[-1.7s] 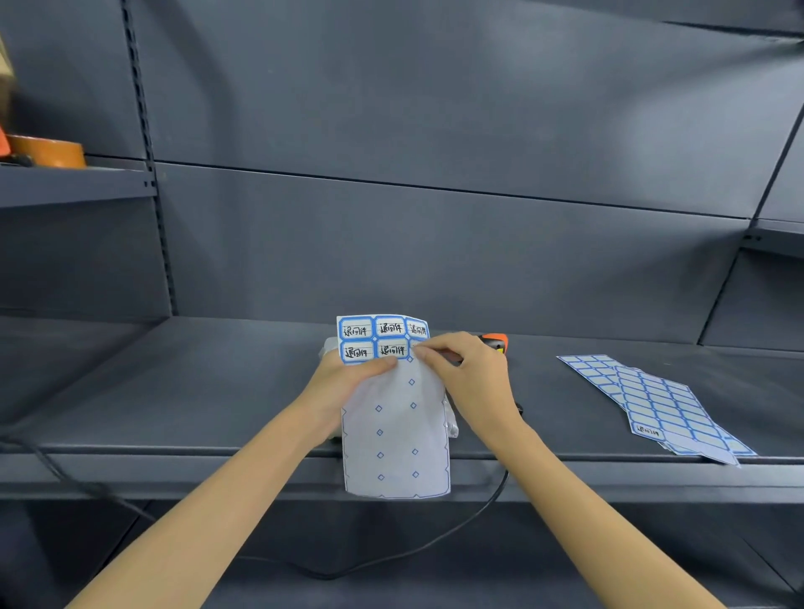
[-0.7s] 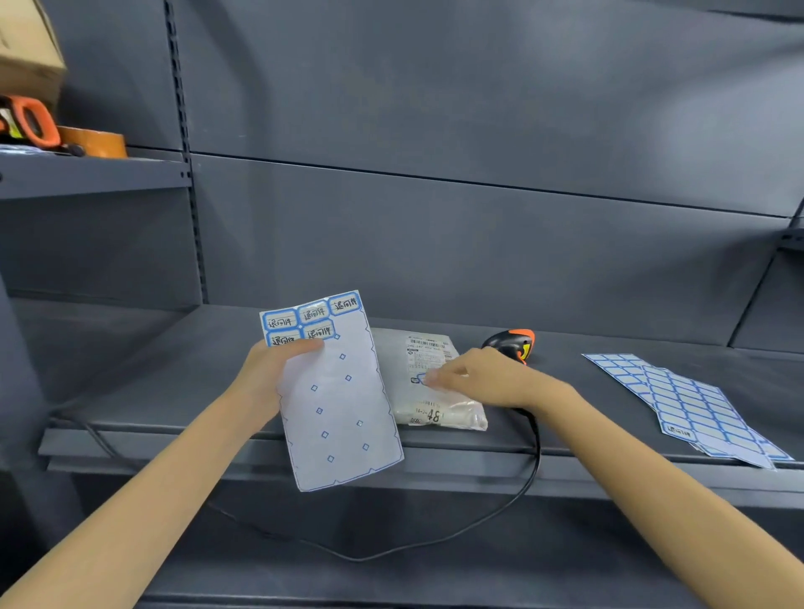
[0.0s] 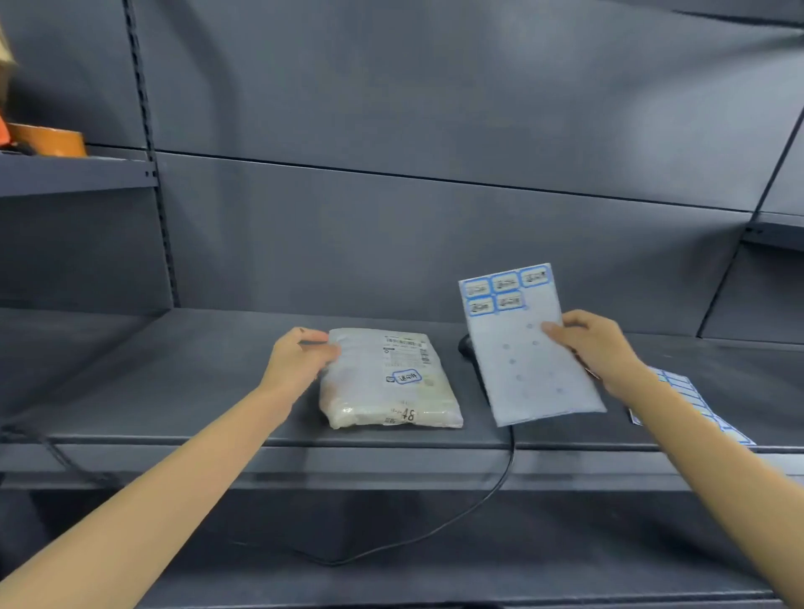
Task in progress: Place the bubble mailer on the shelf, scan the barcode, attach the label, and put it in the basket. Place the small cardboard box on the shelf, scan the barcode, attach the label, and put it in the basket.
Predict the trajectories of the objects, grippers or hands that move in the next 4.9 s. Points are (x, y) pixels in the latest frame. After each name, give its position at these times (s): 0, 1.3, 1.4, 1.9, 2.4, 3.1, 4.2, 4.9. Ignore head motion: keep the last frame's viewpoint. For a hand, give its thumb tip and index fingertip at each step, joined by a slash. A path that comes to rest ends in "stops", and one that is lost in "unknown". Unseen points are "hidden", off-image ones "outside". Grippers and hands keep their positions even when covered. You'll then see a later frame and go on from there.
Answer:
white sticker backing sheet: (528, 345) (642, 411) stops
white bubble mailer: (387, 378) (524, 336) (594, 355) outside outside outside outside outside
small blue-bordered label: (406, 375) (557, 368) (646, 397) outside outside outside hidden outside
left hand: (337, 347)/(329, 338) (491, 342)/(457, 285) (554, 360)/(517, 300) outside/(773, 516) outside outside outside outside
right hand: (542, 329)/(547, 334) (707, 414)/(728, 403) (755, 441)/(783, 431) outside outside outside outside outside

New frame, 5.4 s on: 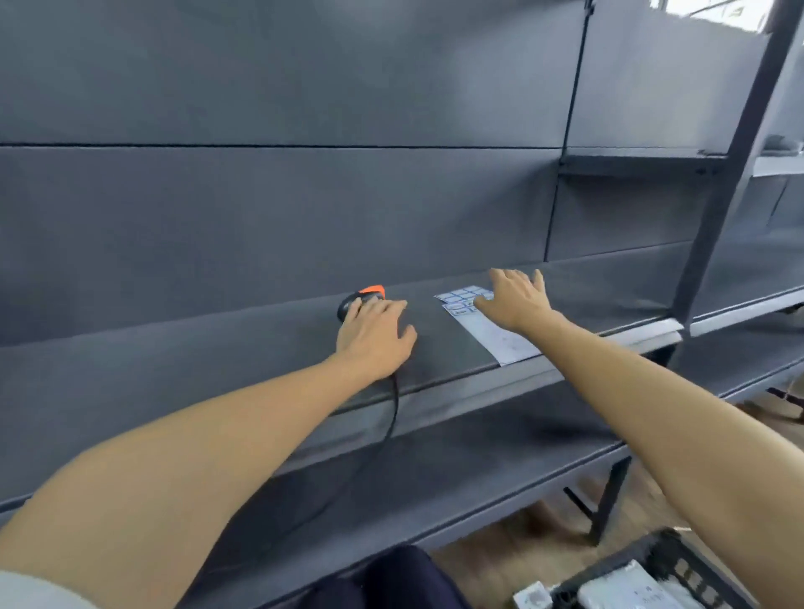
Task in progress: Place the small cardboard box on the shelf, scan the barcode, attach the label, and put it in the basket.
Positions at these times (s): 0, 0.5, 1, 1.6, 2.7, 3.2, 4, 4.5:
left hand: (409, 322)/(403, 299) outside outside outside outside outside outside outside
right hand: (478, 297)/(494, 279) (109, 353)/(127, 325) outside outside outside outside outside outside

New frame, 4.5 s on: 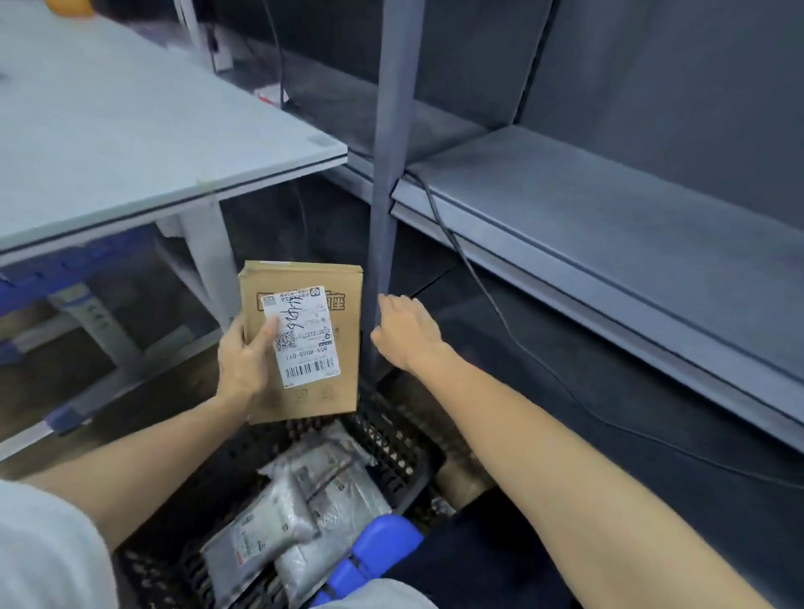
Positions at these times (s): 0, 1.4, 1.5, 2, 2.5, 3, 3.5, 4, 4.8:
small cardboard box: (301, 339) outside outside outside outside outside outside outside outside
left hand: (276, 316)/(274, 310) outside/(780, 54) outside/(787, 95) outside outside outside outside outside outside
right hand: (379, 321)/(384, 295) outside outside outside outside outside outside outside outside

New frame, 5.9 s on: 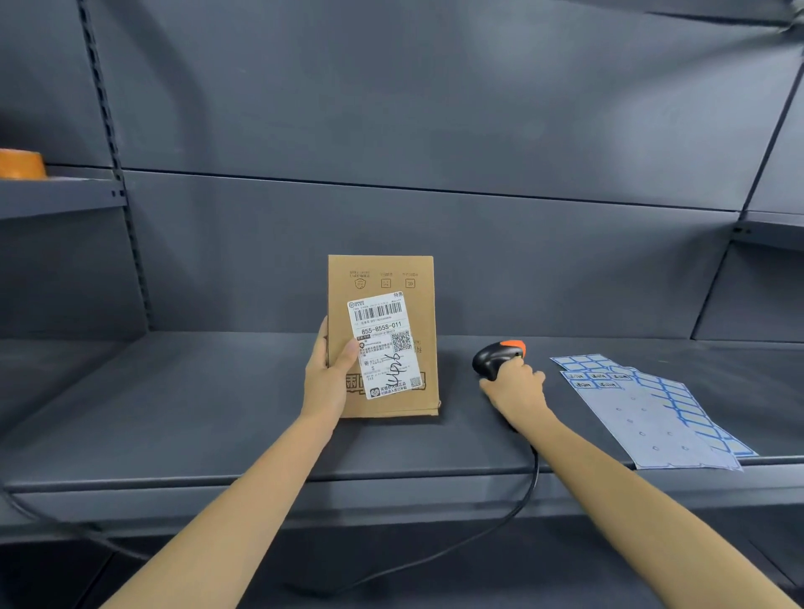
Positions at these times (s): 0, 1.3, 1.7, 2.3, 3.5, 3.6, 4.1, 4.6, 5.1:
white sticker backing sheet: (641, 421) (648, 424) (546, 358) (412, 407) (395, 431) (394, 431) (382, 415) (281, 417) (322, 412)
small cardboard box: (383, 335) (395, 400) (336, 446) stops
small blue-bordered label: (607, 384) (620, 386) (549, 370) (395, 335) (389, 343) (383, 342) (415, 333) (408, 390) (403, 396)
small blue-bordered label: (601, 375) hidden hidden (387, 317) hidden hidden (349, 333) (268, 331) (322, 313)
left hand: (356, 344)/(338, 316) (361, 368)/(338, 358) (380, 329)/(357, 321) (367, 344)/(366, 326) (356, 353)/(362, 341) (361, 344)/(366, 340) (344, 345)/(336, 338) (261, 342)/(257, 334) (313, 325)/(308, 315)
right hand: (486, 380)/(513, 373) (633, 404)/(674, 402) (542, 318)/(554, 305) (415, 354)/(420, 315) (399, 347)/(397, 354) (392, 356)/(388, 362) (424, 327)/(418, 333) (402, 388)/(401, 393) (366, 326)/(360, 342)

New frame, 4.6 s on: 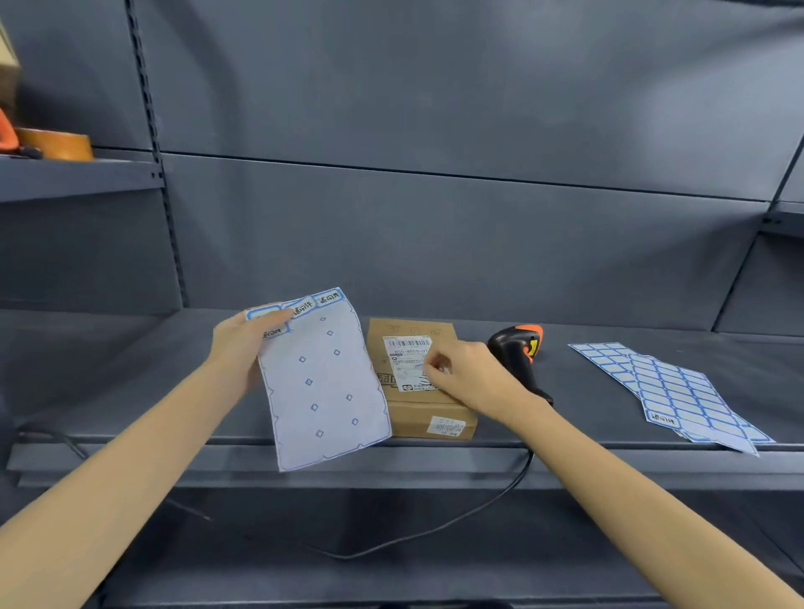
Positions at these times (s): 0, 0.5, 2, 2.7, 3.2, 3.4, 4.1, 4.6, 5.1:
white sticker backing sheet: (320, 380) (359, 376) (682, 410) stops
small cardboard box: (418, 377) (418, 377) (431, 368) (439, 354) (448, 322) (511, 314) outside outside outside
small blue-bordered label: (431, 365) (428, 370) (439, 369) (446, 366) (459, 334) (523, 329) outside outside outside
small blue-bordered label: (301, 306) (352, 290) (561, 398) (623, 369) (668, 393) stops
left hand: (295, 315)/(290, 309) (345, 301)/(340, 291) (394, 350)/(385, 358) (407, 344)/(393, 331) (415, 318)/(401, 305) (475, 305)/(462, 291) outside outside outside
right hand: (425, 365)/(424, 369) (395, 302)/(387, 318) (578, 377)/(603, 398) (620, 371)/(636, 369) (680, 378)/(700, 374) (695, 375)/(713, 358) outside outside outside

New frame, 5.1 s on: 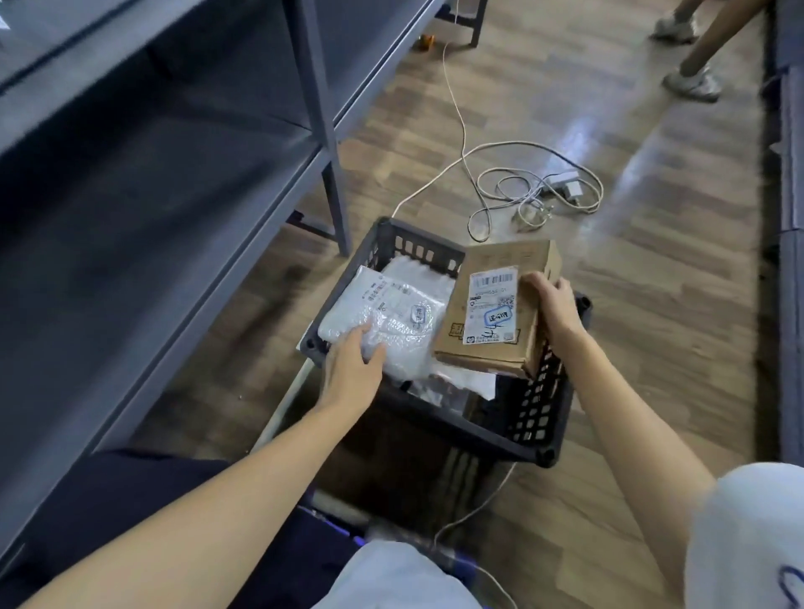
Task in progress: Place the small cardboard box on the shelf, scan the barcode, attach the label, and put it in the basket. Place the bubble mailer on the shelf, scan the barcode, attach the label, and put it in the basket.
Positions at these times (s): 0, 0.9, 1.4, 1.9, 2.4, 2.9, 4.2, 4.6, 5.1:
small cardboard box: (498, 308) (512, 375) (502, 369) (502, 369) hidden hidden hidden hidden hidden
left hand: (383, 341)/(369, 322) (372, 381)/(365, 342) (373, 380)/(365, 337) (363, 351)/(348, 305) (123, 138)/(50, 2) unknown
right hand: (522, 275)/(528, 281) (500, 385)/(533, 372) (513, 369)/(517, 360) (399, 315)/(418, 294) (243, 128)/(275, 65) unknown

